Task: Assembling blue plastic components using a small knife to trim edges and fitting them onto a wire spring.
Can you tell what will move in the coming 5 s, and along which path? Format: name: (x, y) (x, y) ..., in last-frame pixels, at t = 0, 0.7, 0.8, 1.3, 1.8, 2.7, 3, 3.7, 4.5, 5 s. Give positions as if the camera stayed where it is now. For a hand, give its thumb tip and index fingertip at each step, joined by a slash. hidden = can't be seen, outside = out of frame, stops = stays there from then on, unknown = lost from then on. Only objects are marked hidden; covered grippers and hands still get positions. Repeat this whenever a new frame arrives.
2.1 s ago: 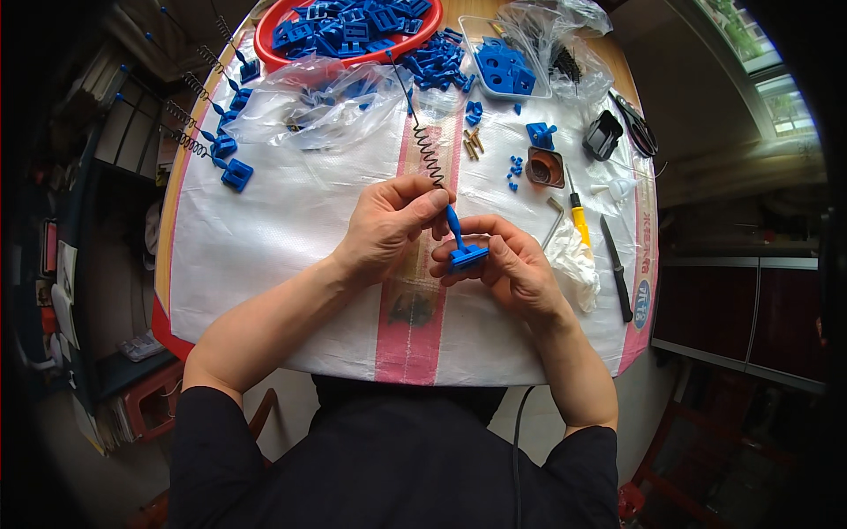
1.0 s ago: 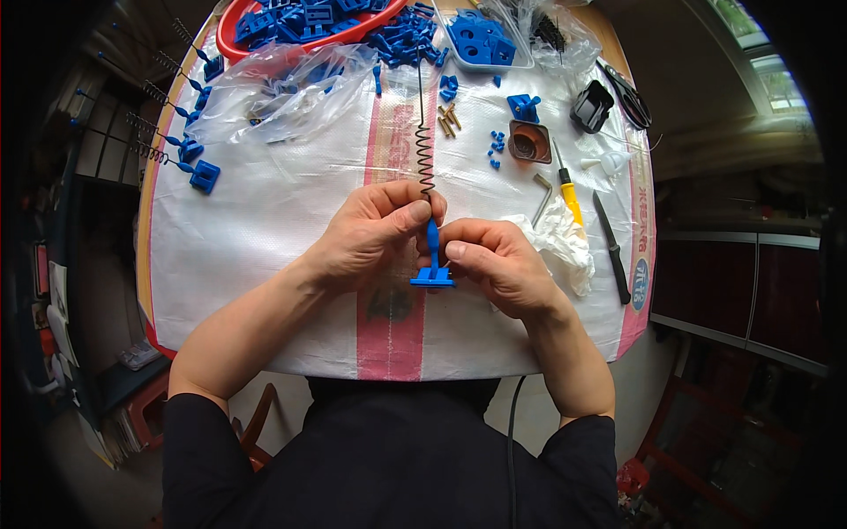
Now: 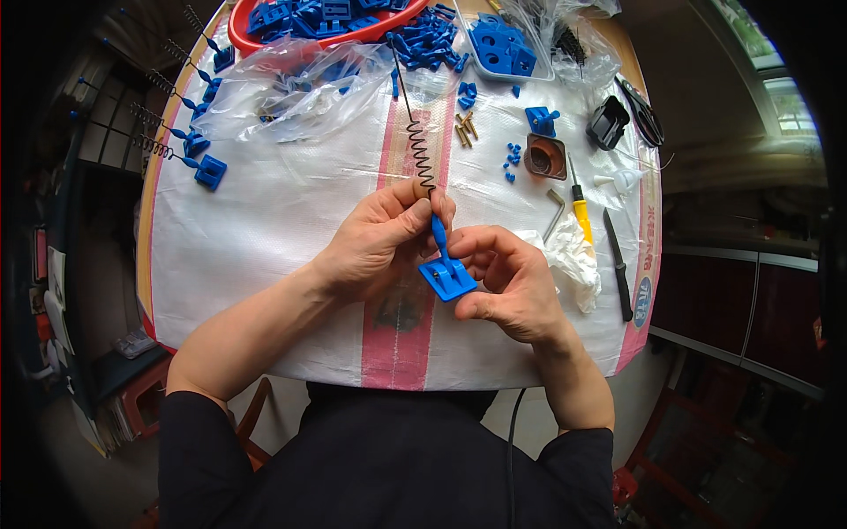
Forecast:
black wire spring antenna with blue plastic base: (422, 161) (443, 154) (442, 152) (474, 164) (458, 153) (485, 169) (487, 169) stops
small black-handled knife: (619, 266) (619, 266) (619, 266) (624, 256) (643, 267) (468, 223) stops
left hand: (427, 202)/(441, 208) (447, 233)/(469, 203) (445, 231)/(465, 203) (450, 236)/(468, 217) (443, 223)/(456, 209) (446, 228)/(459, 222) (447, 229)/(459, 226) stops
right hand: (454, 306)/(455, 249) (444, 304)/(467, 247) (446, 303)/(474, 238) (628, 258)/(644, 244) (646, 274)/(649, 263) (479, 224)/(454, 212) (476, 225)/(453, 216) stops

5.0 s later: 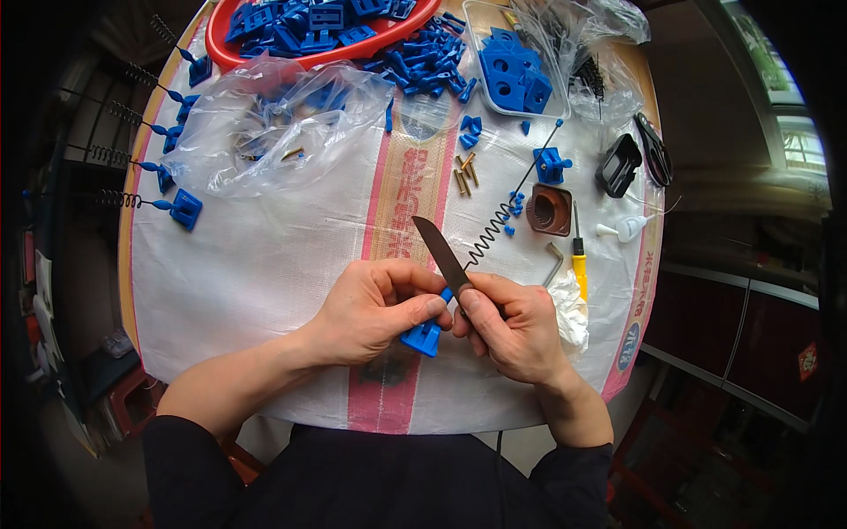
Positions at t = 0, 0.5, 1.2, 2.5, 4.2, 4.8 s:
black wire spring antenna with blue plastic base: (488, 234) (488, 234) (488, 234) (486, 237) (477, 223) (472, 220)
small black-handled knife: (459, 284) (459, 285) (459, 285) (461, 287) (514, 293) (508, 302)
right hand: (466, 297)/(449, 282) (464, 299)/(450, 287) (463, 300)/(452, 284) (461, 304)/(451, 283) (505, 302)/(503, 277) (495, 299)/(492, 288)

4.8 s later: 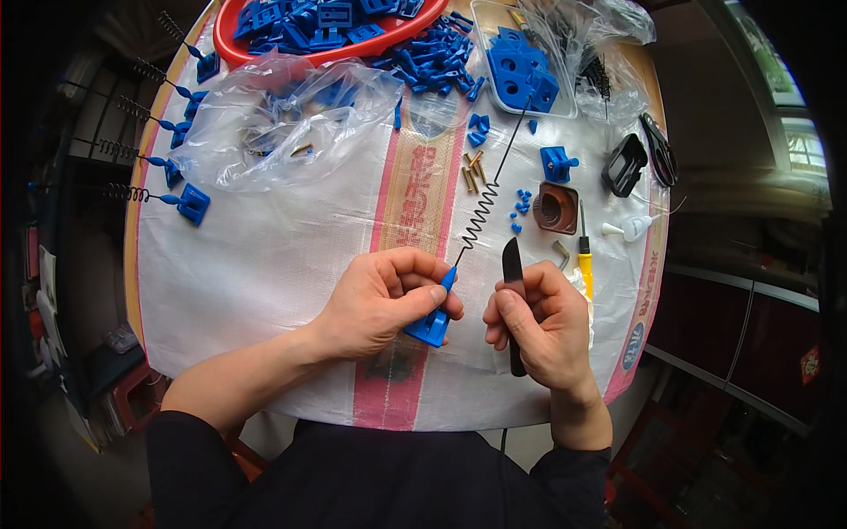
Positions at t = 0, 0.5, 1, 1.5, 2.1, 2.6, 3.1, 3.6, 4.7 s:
small black-handled knife: (515, 299) (501, 281) (456, 305) stops
right hand: (501, 295)/(499, 285) (492, 297)/(492, 263) (469, 317)/(469, 269) (474, 316)/(468, 267) unknown

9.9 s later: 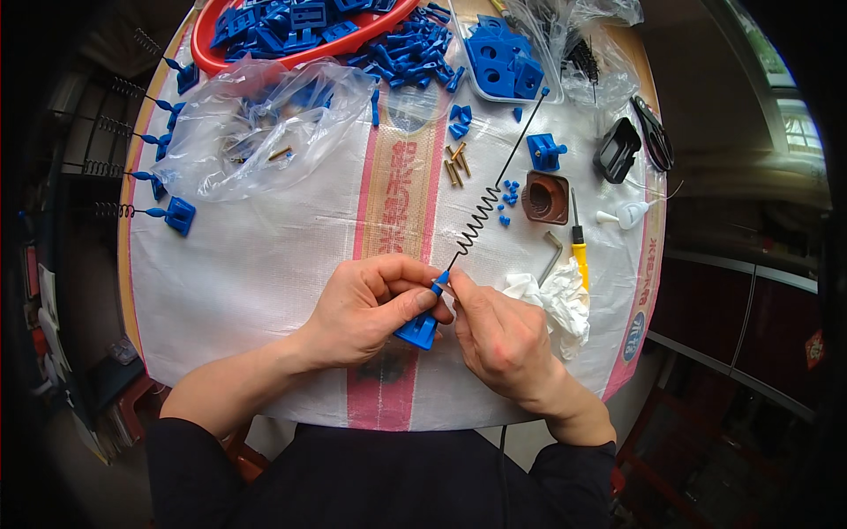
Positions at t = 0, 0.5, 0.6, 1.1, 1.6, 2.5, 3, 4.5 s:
black wire spring antenna with blue plastic base: (478, 221) (478, 225) (477, 225) (478, 226) (477, 227) (476, 227) (477, 226) (487, 235)
small black-handled knife: (450, 296) (447, 301) (442, 302) (442, 302) (442, 303) (442, 304) (442, 307) (486, 297)
right hand: (460, 314)/(458, 267) (461, 315)/(458, 267) (461, 316)/(456, 268) (462, 317)/(459, 268) (461, 316)/(458, 268) (461, 316)/(459, 268) (466, 315)/(462, 273) (450, 289)/(456, 284)

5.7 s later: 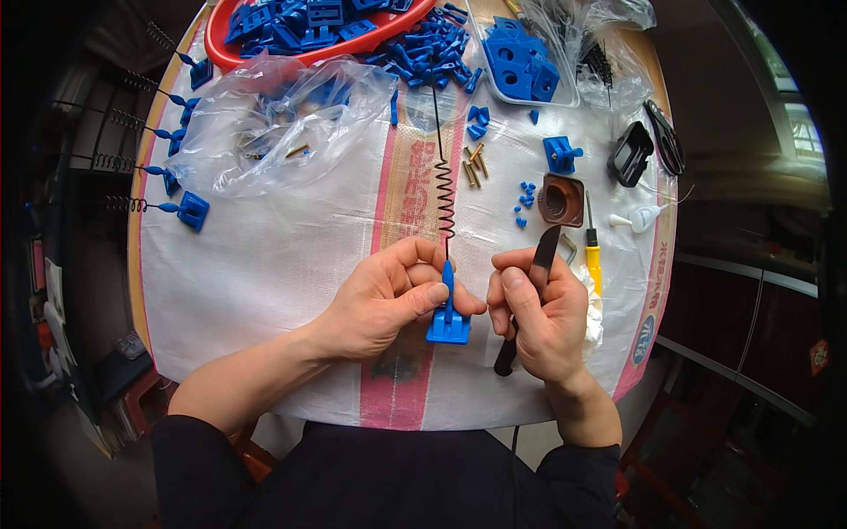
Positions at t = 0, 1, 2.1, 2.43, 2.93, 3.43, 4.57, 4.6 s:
black wire spring antenna with blue plastic base: (446, 200) (447, 197) (397, 203) (391, 214) (384, 220) (386, 217) (371, 247) (372, 246)
small black-handled knife: (532, 294) (655, 331) (622, 308) stops
left hand: (443, 285)/(457, 268) (435, 264)/(454, 250) (424, 245)/(433, 248) (432, 269)/(440, 249) (436, 284)/(442, 253) (435, 278)/(442, 253) (435, 284)/(447, 266) (435, 285)/(447, 266)
right hand: (508, 274)/(498, 262) (679, 293)/(665, 276) (453, 318)/(484, 287) (462, 292)/(471, 279) stops

